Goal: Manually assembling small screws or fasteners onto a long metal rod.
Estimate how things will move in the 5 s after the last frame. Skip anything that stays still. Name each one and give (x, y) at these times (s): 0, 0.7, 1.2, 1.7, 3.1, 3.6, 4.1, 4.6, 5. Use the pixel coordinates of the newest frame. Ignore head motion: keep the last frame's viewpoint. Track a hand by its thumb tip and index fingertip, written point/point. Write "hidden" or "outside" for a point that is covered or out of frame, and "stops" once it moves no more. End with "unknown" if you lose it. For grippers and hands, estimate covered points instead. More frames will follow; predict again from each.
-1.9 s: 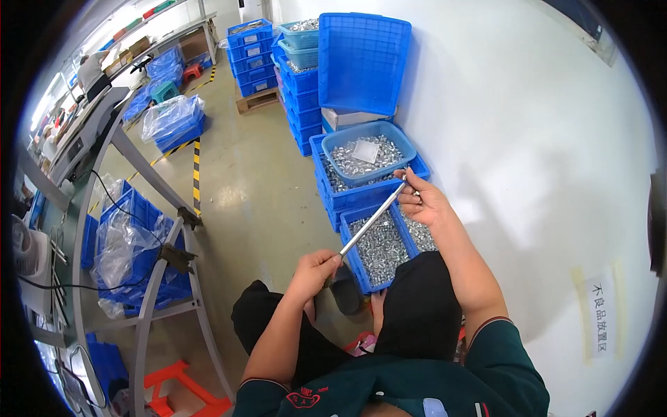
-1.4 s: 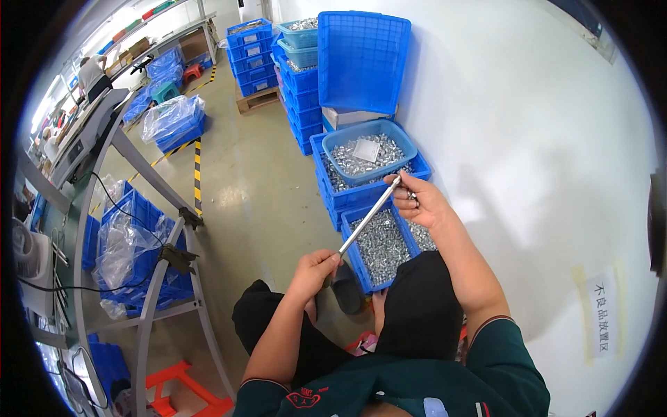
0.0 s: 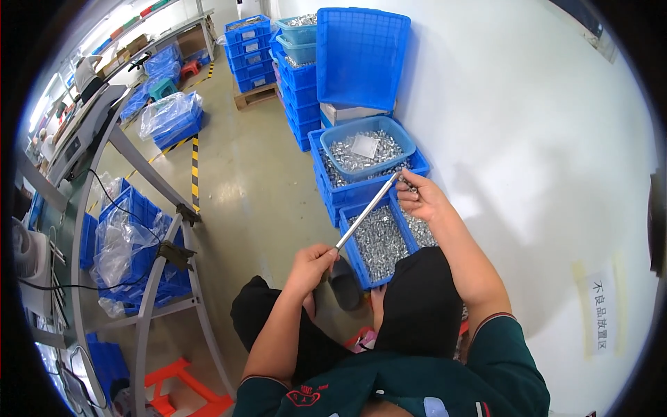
long metal rod with wrapped handle: (363, 215) (361, 215) (366, 203) (395, 204) (379, 209) (373, 210) (366, 188) (366, 198) (372, 209)
handful of small metal nuts: (411, 189) (406, 194) (416, 206) (405, 238) (416, 177) (417, 179) (413, 183) (409, 186) (410, 178)
left hand: (334, 252)/(337, 259) (334, 251)/(337, 259) (348, 236)/(352, 244) (386, 230)/(390, 236) (354, 244)/(359, 252) (349, 247)/(354, 254) (348, 231)/(354, 238) (343, 240)/(347, 246) (345, 248)/(348, 254)
right hand: (406, 169)/(399, 176) (392, 178)/(383, 179) (403, 189)/(397, 199) (390, 225)/(389, 233) (413, 161)/(407, 162) (408, 162)/(402, 161) (366, 216)/(359, 218) (403, 168)/(398, 175) (412, 156)/(401, 162)

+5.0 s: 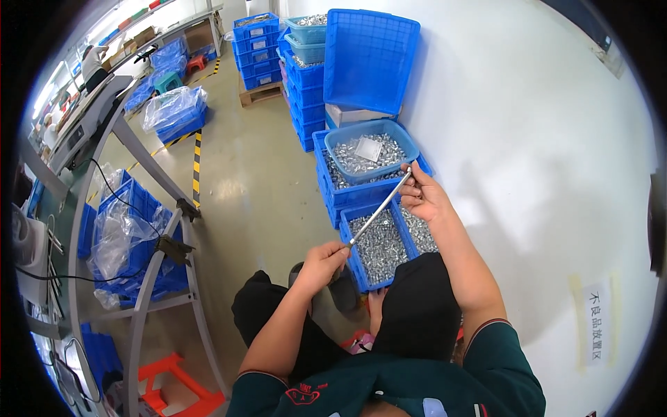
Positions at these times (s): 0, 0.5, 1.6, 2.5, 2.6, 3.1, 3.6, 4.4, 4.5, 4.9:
long metal rod with wrapped handle: (375, 213) (374, 213) (366, 202) (371, 213) (372, 214) (365, 205) (373, 213) (366, 193) (370, 185) (394, 175)
handful of small metal nuts: (414, 183) (414, 186) (401, 196) (411, 182) (412, 185) (403, 192) (412, 179) (408, 199) (399, 205) hidden
left hand: (346, 250)/(349, 257) (346, 250)/(350, 257) (344, 240)/(349, 248) (341, 249)/(345, 256) (341, 250)/(345, 256) (341, 243)/(345, 251) (342, 250)/(347, 256) (349, 237)/(352, 241) (359, 229)/(359, 232) (387, 218)/(384, 221)
right hand: (417, 162)/(405, 167) (407, 166)/(399, 173) (399, 182)/(394, 187) (410, 165)/(400, 170) (409, 167)/(398, 174) (400, 181)/(392, 182) (414, 164)/(406, 165) (401, 184)/(395, 189) (395, 193)/(391, 197) (389, 209)/(389, 211)

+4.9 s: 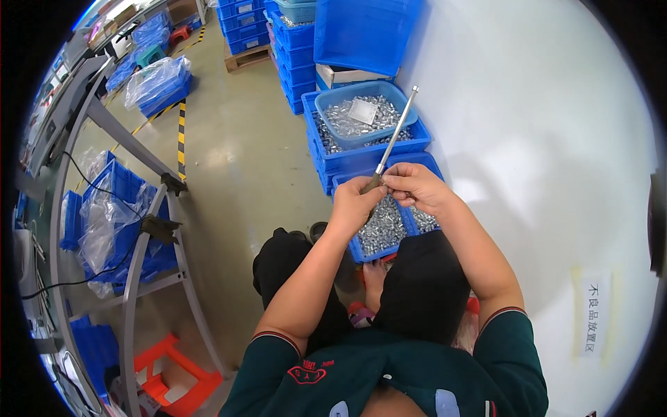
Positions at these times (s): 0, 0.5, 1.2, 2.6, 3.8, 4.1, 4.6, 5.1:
long metal rod with wrapped handle: (393, 141) (395, 142) (388, 140) (387, 168) (368, 189) (371, 176) (363, 161) (361, 176)
handful of small metal nuts: hidden hidden hidden (430, 157) hidden hidden (389, 180) (406, 163)
left hand: (384, 188)/(380, 191) (383, 190)/(381, 196) (380, 188)/(376, 190) (361, 209)/(364, 219) (333, 225)/(333, 229) (338, 218)/(340, 225) (339, 206)/(346, 212) (331, 218)/(336, 224)
right hand: (387, 178)/(386, 180) (393, 173)/(393, 176) (381, 180)/(386, 185) (431, 138)/(423, 147) (413, 141)/(414, 147) (384, 160)/(384, 162) (378, 167)/(369, 168) (398, 141)/(389, 154)

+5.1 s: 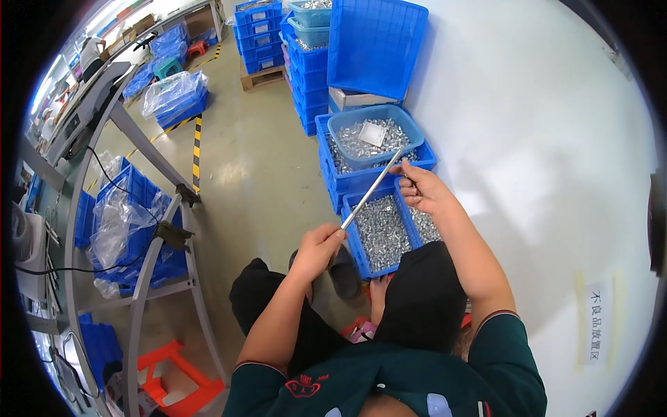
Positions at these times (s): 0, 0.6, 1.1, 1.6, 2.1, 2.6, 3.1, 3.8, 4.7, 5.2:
long metal rod with wrapped handle: (369, 194) (378, 206) (374, 206) (369, 205) (367, 188) (370, 197) (371, 205) (368, 189) (376, 198) (374, 189)
handful of small metal nuts: (411, 182) (425, 168) (414, 177) (403, 186) (393, 194) (410, 179) (413, 173) (399, 180) hidden hidden
left hand: (340, 233)/(345, 239) (343, 243)/(344, 249) (342, 241)/(343, 246) (339, 239)/(343, 246) (341, 227)/(346, 235) (342, 235)/(344, 241) (340, 241)/(341, 245) (340, 228)/(342, 235) (352, 230)/(349, 232) (353, 228)/(351, 230)
right hand: (403, 162)/(395, 174) (430, 147)/(420, 162) (408, 153)/(406, 166) (402, 159)/(397, 164) (389, 195)/(379, 187) (407, 162)/(403, 173) (413, 158)/(411, 164) (395, 179)/(389, 180) (414, 153)/(409, 147) (395, 193)/(385, 186)

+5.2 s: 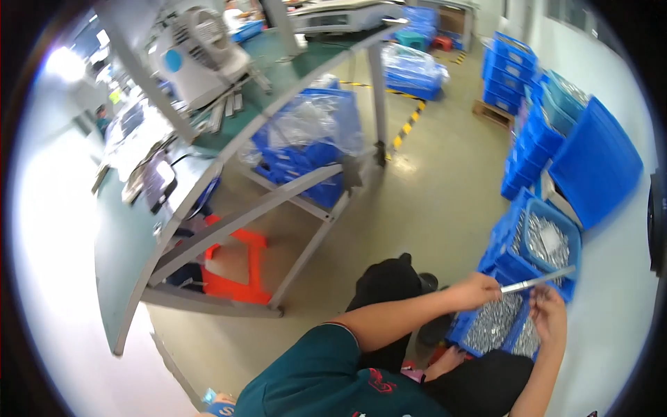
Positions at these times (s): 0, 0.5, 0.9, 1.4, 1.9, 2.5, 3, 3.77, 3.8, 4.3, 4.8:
long metal rod with wrapped handle: (532, 281) (522, 290) (519, 292) (527, 282) (520, 275) (515, 277) (515, 286) (519, 288) stops
left hand: (497, 296)/(492, 297) (482, 296)/(478, 301) (478, 298)/(473, 303) (489, 294)/(485, 301) (482, 289)/(478, 296) (479, 291)/(476, 296) (484, 296)/(480, 300) (486, 298)/(483, 303) (486, 298)/(482, 303) (485, 300)/(482, 305) (485, 304)/(482, 308)
right hand: (539, 298)/(537, 286) (580, 283)/(567, 284) (572, 280)/(560, 283) (538, 301)/(531, 300) outside (473, 330)/(477, 317) (469, 317)/(470, 313) (507, 308)/(502, 308) (510, 307)/(505, 307) (505, 309)/(499, 305) (510, 309)/(505, 306)

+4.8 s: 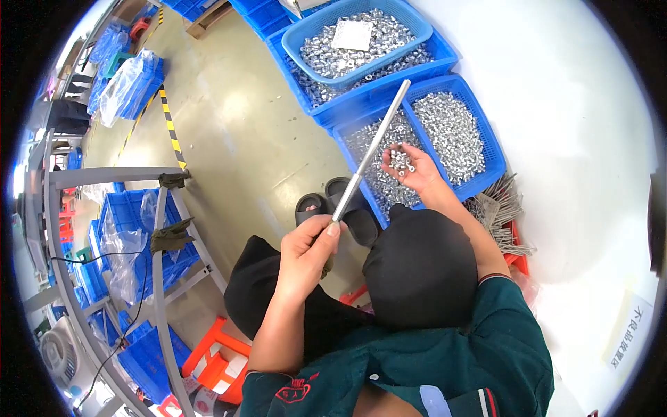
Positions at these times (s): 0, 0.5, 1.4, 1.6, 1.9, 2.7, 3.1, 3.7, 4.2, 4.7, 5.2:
long metal rod with wrapped handle: (368, 156) (397, 119) (420, 110) (418, 112) (419, 115) (375, 127) (352, 135) (349, 157) (356, 175) (351, 181) (338, 154)
handful of small metal nuts: (401, 162) (419, 157) (427, 160) (424, 161) (424, 159) (414, 156) (413, 153) (444, 122) (449, 118) (439, 135) (415, 137)
left hand: (335, 229)/(342, 230) (390, 178)/(382, 173) (406, 167)/(399, 159) (406, 167)/(399, 161) (407, 170)/(400, 163) (367, 197)/(361, 200) (351, 206)/(346, 211) (336, 228)/(331, 231) (335, 238)/(332, 233) (332, 234)/(332, 232) (327, 225)/(325, 233)
right hand: (404, 143)/(394, 148) (421, 131)/(408, 139) (429, 134)/(413, 142) (425, 134)/(412, 143) (422, 132)/(409, 139) (418, 134)/(400, 135) (407, 132)/(400, 139) (427, 95)/(417, 102) (433, 83)/(413, 87) (407, 103)/(391, 100) (396, 112)/(376, 121)

